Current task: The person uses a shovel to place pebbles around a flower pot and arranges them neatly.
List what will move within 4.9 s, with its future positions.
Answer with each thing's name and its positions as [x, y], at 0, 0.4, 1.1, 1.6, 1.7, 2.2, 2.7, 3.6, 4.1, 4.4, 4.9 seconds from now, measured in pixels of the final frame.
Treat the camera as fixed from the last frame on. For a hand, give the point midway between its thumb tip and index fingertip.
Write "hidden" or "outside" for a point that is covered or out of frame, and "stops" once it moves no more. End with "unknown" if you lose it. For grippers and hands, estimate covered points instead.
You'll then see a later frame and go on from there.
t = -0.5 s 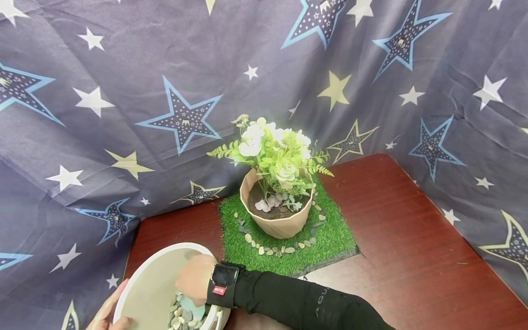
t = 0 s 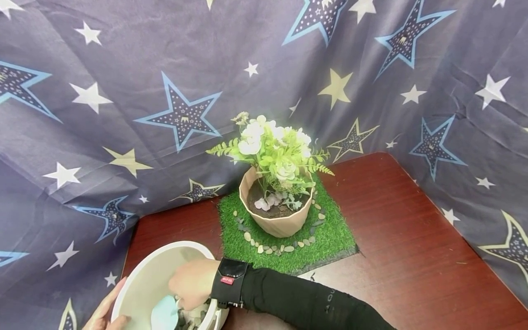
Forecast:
light blue shovel: [167, 310] [166, 308] [189, 305] [179, 313] [179, 313] [168, 310] [167, 291] [186, 309] [178, 310] [172, 311] [160, 304]
right hand: [177, 297] [179, 288] [187, 289] [186, 295] [184, 297] [180, 297] [188, 278] [182, 295] unknown

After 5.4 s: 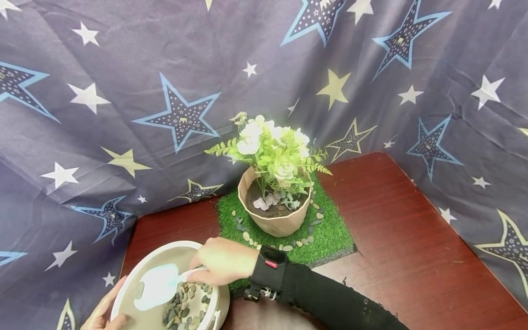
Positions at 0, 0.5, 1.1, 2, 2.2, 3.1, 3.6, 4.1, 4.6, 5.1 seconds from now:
light blue shovel: [165, 284] [199, 244] [228, 235] [231, 228] [230, 228] [233, 227] [233, 226] [227, 225] [180, 267] [184, 274]
dark gray pebble: [139, 290] [176, 237] [216, 224] [228, 217] [229, 218] [231, 218] [236, 220] hidden hidden hidden
right hand: [184, 277] [213, 250] [231, 246] [227, 240] [226, 242] [224, 234] [225, 233] [220, 237] [205, 268] [209, 274]

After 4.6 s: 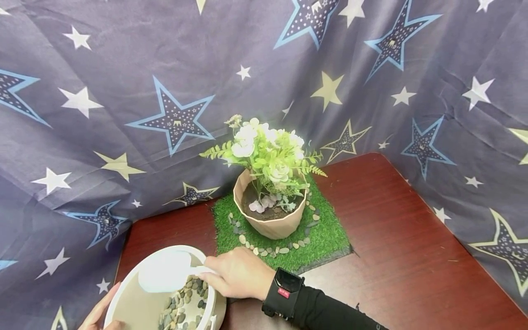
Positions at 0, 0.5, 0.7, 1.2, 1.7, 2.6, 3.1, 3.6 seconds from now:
white plastic bucket of pebbles: [164, 298] [164, 298] [164, 297] [159, 281] [156, 254] [154, 241] stops
light blue shovel: [175, 271] [179, 279] [181, 275] [285, 244] [352, 172] [353, 180] stops
left hand: [114, 301] [114, 301] [113, 298] [104, 279] [103, 256] [101, 242] stops
right hand: [200, 272] [205, 278] [209, 274] [301, 255] [357, 191] [352, 189] stops

